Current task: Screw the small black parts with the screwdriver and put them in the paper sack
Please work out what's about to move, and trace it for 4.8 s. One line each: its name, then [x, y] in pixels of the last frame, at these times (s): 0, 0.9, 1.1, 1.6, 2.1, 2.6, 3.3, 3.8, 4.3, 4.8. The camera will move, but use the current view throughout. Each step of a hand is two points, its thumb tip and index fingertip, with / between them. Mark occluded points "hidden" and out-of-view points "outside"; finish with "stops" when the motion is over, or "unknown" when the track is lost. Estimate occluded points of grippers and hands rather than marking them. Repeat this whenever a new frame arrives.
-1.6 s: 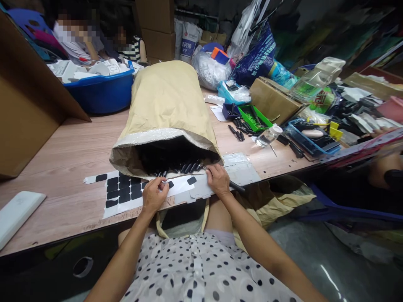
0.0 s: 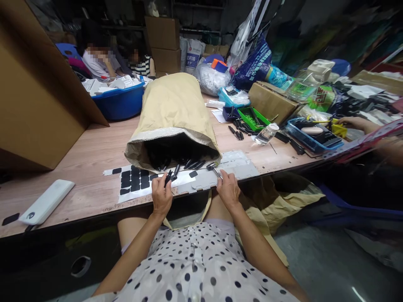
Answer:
small mallet with yellow tip: [219, 176] [208, 183] [202, 183] [193, 186] [217, 177] [214, 176] [213, 176] [215, 178] [201, 183] [196, 184]
small black plastic part: [168, 177] [186, 180] [186, 179] [186, 179] [187, 181] [195, 208] hidden hidden hidden hidden
small black plastic part: [177, 169] [177, 169] [177, 169] [177, 169] [177, 169] [177, 169] [177, 169] [187, 180] [186, 177] [184, 178]
left hand: [169, 181]/[169, 174] [185, 182]/[187, 179] [186, 181]/[187, 178] [186, 181]/[187, 177] [187, 182]/[188, 180] [192, 210]/[196, 207] [188, 185]/[192, 182] [188, 182]/[188, 180] stops
right hand: [220, 178]/[218, 171] [210, 189]/[206, 180] [204, 189]/[198, 178] [198, 190]/[190, 180] [221, 182]/[216, 174] [219, 179]/[213, 173] [218, 180]/[212, 173] [220, 187]/[218, 180] [206, 194]/[201, 183] [203, 194]/[196, 183]

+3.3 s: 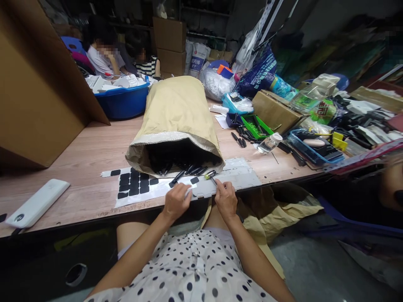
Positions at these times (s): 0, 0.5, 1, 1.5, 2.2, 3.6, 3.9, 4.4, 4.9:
small mallet with yellow tip: [215, 183] [217, 185] [203, 191] [199, 192] [217, 182] [215, 182] [216, 184] [203, 190] [199, 191]
small black plastic part: [179, 176] [189, 186] [187, 183] [185, 184] [187, 184] hidden hidden hidden hidden
left hand: [188, 191]/[192, 188] [187, 187]/[187, 185] [187, 186]/[187, 184] [187, 185]/[187, 184] [188, 186]/[188, 184] [182, 183]/[182, 180] [186, 184]/[187, 182] stops
right hand: [219, 187]/[213, 179] [220, 194]/[218, 187] [207, 201]/[202, 189] [203, 201]/[197, 189] [221, 193]/[217, 183] [220, 192]/[215, 182] [221, 198]/[219, 187] [208, 206]/[203, 191] [205, 206]/[199, 191]

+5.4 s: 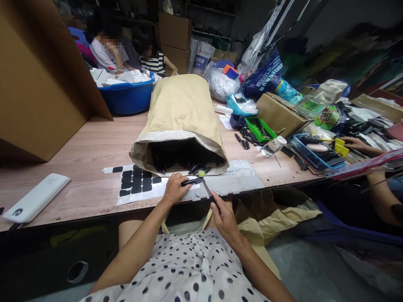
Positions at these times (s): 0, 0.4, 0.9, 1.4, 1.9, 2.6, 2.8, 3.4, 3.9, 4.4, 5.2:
small mallet with yellow tip: [207, 189] [200, 192] [222, 184] [220, 183] [220, 183] [220, 184] [222, 185] [207, 188] [200, 190] [222, 185] [219, 183]
small black plastic part: [189, 182] [187, 182] [190, 182] [194, 206] hidden hidden hidden hidden hidden hidden hidden
small black plastic part: hidden hidden hidden hidden [191, 170] [189, 178] [187, 180] [187, 180] [186, 180] [187, 181] [197, 224]
left hand: [188, 184]/[190, 180] [189, 183]/[189, 182] [188, 184]/[189, 182] [191, 206]/[192, 204] [192, 179]/[194, 178] [188, 179]/[187, 179] [185, 182]/[184, 182] [186, 181]/[187, 178] [185, 182]/[188, 178] [187, 183]/[188, 179] [195, 226]/[197, 223]
right hand: [212, 203]/[208, 189] [205, 206]/[200, 192] [225, 197]/[222, 186] [223, 200]/[221, 187] [222, 199]/[220, 185] [222, 200]/[220, 186] [222, 198]/[221, 184] [211, 205]/[208, 191] [205, 206]/[202, 191] [223, 200]/[222, 187] [219, 200]/[217, 186]

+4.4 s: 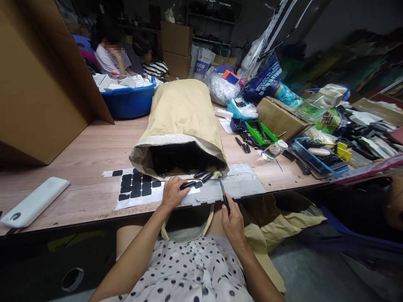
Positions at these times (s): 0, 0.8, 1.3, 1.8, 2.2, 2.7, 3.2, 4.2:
small mallet with yellow tip: [223, 190] [219, 187] [219, 187] [217, 187] [218, 187] [219, 188] [205, 194] [219, 190]
small black plastic part: [188, 185] [197, 230] hidden hidden hidden hidden hidden hidden
small black plastic part: hidden hidden hidden hidden [174, 176] [187, 184] stops
left hand: [187, 187]/[188, 183] [195, 233]/[197, 229] [192, 223]/[193, 221] [165, 173]/[162, 170] [171, 182]/[171, 176] [184, 187]/[184, 184] stops
right hand: [223, 205]/[223, 191] [220, 205]/[217, 191] [220, 204]/[218, 192] [218, 204]/[216, 191] [219, 204]/[216, 189] [219, 202]/[218, 189] [211, 209]/[204, 194] [222, 203]/[219, 191]

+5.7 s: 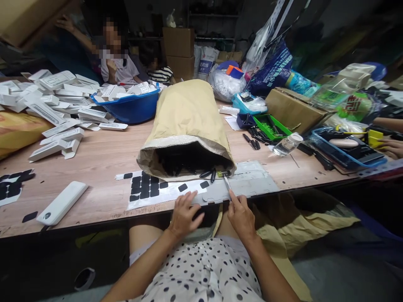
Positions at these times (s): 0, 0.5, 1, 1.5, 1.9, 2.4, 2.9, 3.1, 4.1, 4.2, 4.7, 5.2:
small mallet with yellow tip: [228, 185] [227, 185] [228, 185] [231, 189] [210, 193] [205, 195] [234, 184] [231, 184] stops
left hand: [199, 211]/[199, 206] [169, 169]/[167, 166] [188, 183]/[191, 171] [193, 185]/[194, 183] [194, 186]/[195, 183] [194, 185]/[196, 183] [195, 186]/[195, 184] [196, 186]/[196, 185] [198, 219]/[200, 221] [200, 222]/[201, 222] [171, 167]/[167, 169] [183, 179]/[182, 178]
right hand: [232, 202]/[226, 191] [232, 202]/[226, 189] [231, 202]/[225, 190] [231, 202]/[230, 188] [216, 208]/[211, 192] [213, 211]/[206, 195] [237, 200]/[234, 187] [234, 201]/[231, 188] stops

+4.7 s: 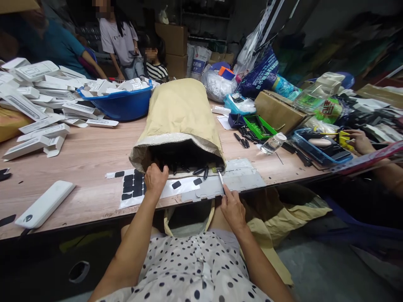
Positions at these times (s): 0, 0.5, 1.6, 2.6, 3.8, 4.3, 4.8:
small mallet with yellow tip: [222, 180] [221, 181] [202, 192] [223, 181] [219, 179] [219, 180] [221, 186]
small black plastic part: hidden [177, 175] [187, 182] [188, 183] hidden hidden hidden
small black plastic part: [206, 172] [206, 172] [206, 172] [206, 172] hidden [190, 181] [188, 184]
left hand: [165, 166]/[160, 167] [177, 177]/[176, 176] [187, 185]/[188, 182] [186, 185]/[188, 182] [207, 172]/[207, 171] [190, 182]/[190, 181] [187, 186]/[189, 184]
right hand: [224, 196]/[221, 185] [223, 196]/[220, 184] [207, 207]/[201, 192] [225, 194]/[222, 183] [219, 194]/[216, 184] [219, 195]/[217, 184] [220, 202]/[219, 186]

